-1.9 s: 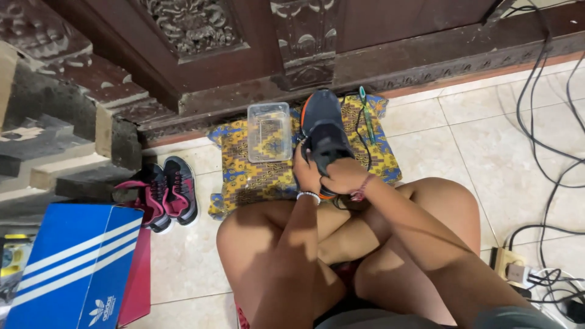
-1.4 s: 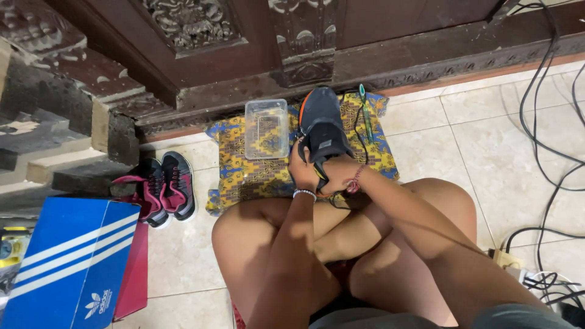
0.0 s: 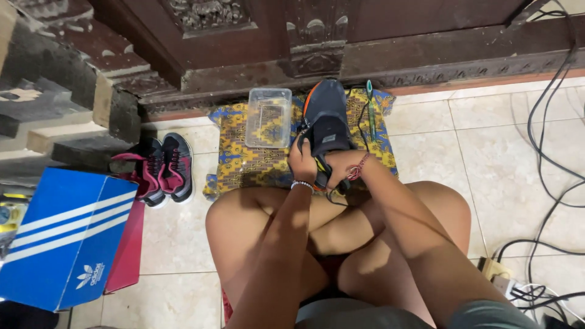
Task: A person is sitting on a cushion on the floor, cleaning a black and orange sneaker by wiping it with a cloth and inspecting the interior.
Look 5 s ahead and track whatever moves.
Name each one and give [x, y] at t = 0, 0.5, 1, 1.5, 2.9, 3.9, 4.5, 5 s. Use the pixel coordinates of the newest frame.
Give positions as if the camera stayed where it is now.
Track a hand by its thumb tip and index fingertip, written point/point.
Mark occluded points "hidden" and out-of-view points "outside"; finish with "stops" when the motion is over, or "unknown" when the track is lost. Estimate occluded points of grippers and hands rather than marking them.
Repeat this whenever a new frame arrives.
gray and yellow cleaning cloth: [324, 170] [329, 172] [329, 160] [325, 158] [312, 157] [314, 161] [318, 152] [312, 157]
left hand: [303, 139]/[301, 133] [305, 140]/[304, 130] [304, 136]/[300, 132] [302, 136]/[298, 131] [299, 136]/[296, 129] [293, 136]/[302, 128] [288, 139]/[299, 128] [282, 142]/[293, 128]
right hand: [328, 193]/[328, 180] [323, 197]/[326, 182] [317, 175]/[325, 159] [321, 164]/[323, 152] [315, 189]/[327, 174] [298, 189]/[316, 177] [299, 160]/[307, 143] [311, 168]/[324, 174]

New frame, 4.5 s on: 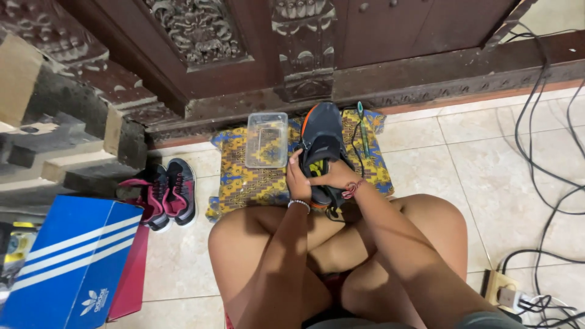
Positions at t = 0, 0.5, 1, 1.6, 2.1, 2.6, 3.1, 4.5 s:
black and orange sneaker: [323, 149] [319, 144] [316, 141] stops
gray and yellow cleaning cloth: [319, 170] [314, 175] [318, 168] [343, 170] [308, 154] [308, 153] [314, 152] [310, 147]
left hand: [291, 159]/[301, 148] [285, 162]/[294, 149] [301, 157]/[290, 143] [301, 157]/[294, 144] [293, 158]/[297, 154] [292, 159]/[296, 157] [292, 160]/[299, 160] [295, 156]/[296, 153]
right hand: [302, 178]/[309, 162] [313, 186]/[326, 191] [322, 168]/[319, 175] [355, 166]/[339, 160] [300, 160]/[304, 167] [307, 173]/[311, 180] [299, 167]/[305, 171] [299, 160]/[305, 162]

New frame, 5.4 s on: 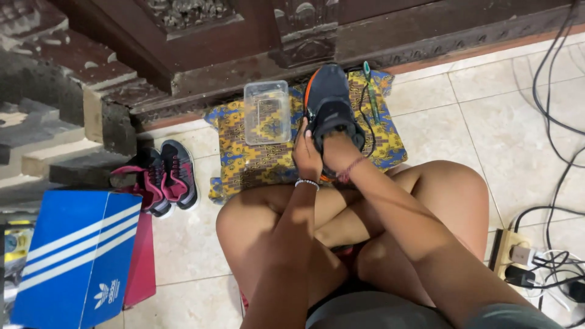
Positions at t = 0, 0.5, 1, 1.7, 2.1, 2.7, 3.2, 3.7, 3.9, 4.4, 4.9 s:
black and orange sneaker: [331, 115] [324, 110] [326, 114] [324, 112] [324, 104] [324, 104] [324, 104] [324, 104] [324, 104] [332, 127] [328, 110]
gray and yellow cleaning cloth: [335, 128] [328, 107] [329, 154] [330, 155] [330, 116] [353, 111] [325, 136] [327, 129] [321, 128] [326, 121] [334, 111]
left hand: [306, 132]/[305, 117] [308, 127]/[305, 118] [301, 128]/[301, 121] [302, 124]/[304, 120] [304, 132]/[301, 122] [342, 147]/[335, 125] [323, 140]/[323, 131] [346, 169]/[326, 144] [347, 172]/[323, 133] [304, 140]/[304, 126] [326, 111]/[326, 106]
right hand: [325, 145]/[326, 141] [321, 134]/[325, 141] [323, 148]/[335, 156] [308, 146]/[324, 156] [344, 115]/[322, 99] [347, 126]/[352, 80] [330, 132]/[327, 132] [326, 144]/[318, 124] [323, 134]/[316, 123] [315, 146]/[314, 138] [315, 138]/[310, 122]

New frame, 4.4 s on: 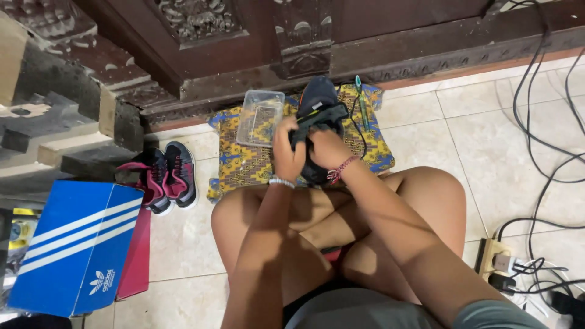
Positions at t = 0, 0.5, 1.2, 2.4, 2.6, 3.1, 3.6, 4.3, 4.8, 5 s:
black and orange sneaker: [320, 123] [319, 112] [319, 117] [308, 113] [306, 112] [306, 113] [308, 118] [319, 87] stops
gray and yellow cleaning cloth: [319, 123] [329, 118] [334, 122] [309, 117] [307, 116] [317, 119] [315, 128] [315, 145] [314, 123] [319, 123]
left hand: [297, 139]/[298, 126] [319, 115]/[319, 111] [315, 117]/[312, 113] [295, 135]/[291, 127] [304, 118]/[290, 123] [295, 118]/[292, 118] [295, 120]/[294, 116] [301, 140]/[307, 124] [289, 121]/[271, 108] [319, 130]/[308, 130]
right hand: [309, 147]/[309, 141] [310, 142]/[306, 128] [325, 150]/[328, 148] [309, 146]/[311, 142] [310, 143]/[312, 139] [309, 154]/[309, 148] [305, 145]/[314, 147] [318, 133]/[314, 100] [343, 120]/[342, 81] [333, 125]/[334, 94]

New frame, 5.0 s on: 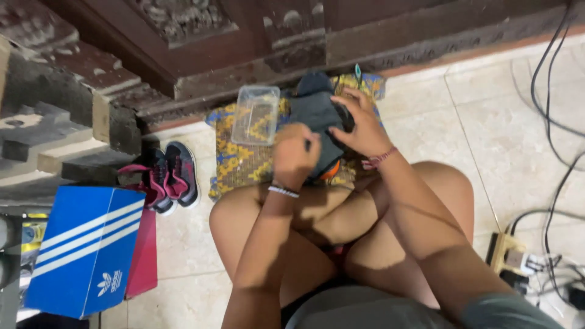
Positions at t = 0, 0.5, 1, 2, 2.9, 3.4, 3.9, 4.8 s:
black and orange sneaker: [314, 88] [314, 88] [306, 92] [300, 97] [300, 91] [311, 87] stops
gray and yellow cleaning cloth: [318, 126] [312, 132] [307, 132] [304, 135] [306, 127] [315, 125] [314, 142] [308, 113]
left hand: [319, 133]/[307, 133] [342, 162]/[332, 161] [332, 144]/[329, 148] [335, 151]/[332, 158] [333, 148]/[332, 135] [304, 144]/[303, 135] [304, 135]/[292, 116] [322, 132]/[309, 96]
right hand: [333, 128]/[332, 95] [330, 128]/[332, 111] [327, 129]/[321, 121] [328, 132]/[322, 129] [332, 127]/[322, 120] [349, 131]/[341, 111] [331, 137]/[326, 131] [341, 117]/[334, 110]

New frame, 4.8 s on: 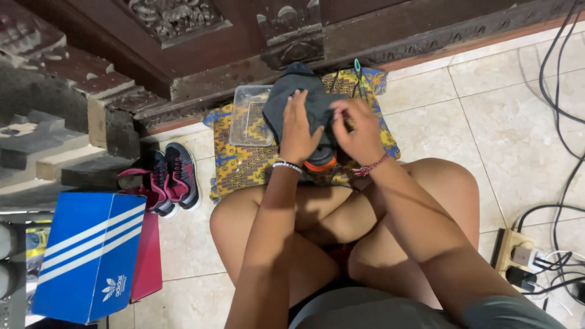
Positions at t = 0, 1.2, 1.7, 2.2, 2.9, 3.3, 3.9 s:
black and orange sneaker: [318, 157] [318, 157] [318, 157] [318, 157] [309, 93] [311, 110] [311, 110]
gray and yellow cleaning cloth: [303, 110] [305, 115] [314, 129] [307, 124] [308, 129] [309, 129] [283, 152]
left hand: [320, 128]/[305, 91] [313, 150]/[300, 137] [312, 137]/[306, 162] [349, 146]/[325, 126] [337, 153]/[332, 153] [342, 159]/[326, 143] [251, 140]/[237, 147]
right hand: [339, 114]/[331, 106] [335, 146]/[331, 129] [357, 129]/[338, 128] [336, 124]/[328, 116] [339, 128]/[330, 120] [348, 120]/[339, 113] [334, 130]/[334, 114]

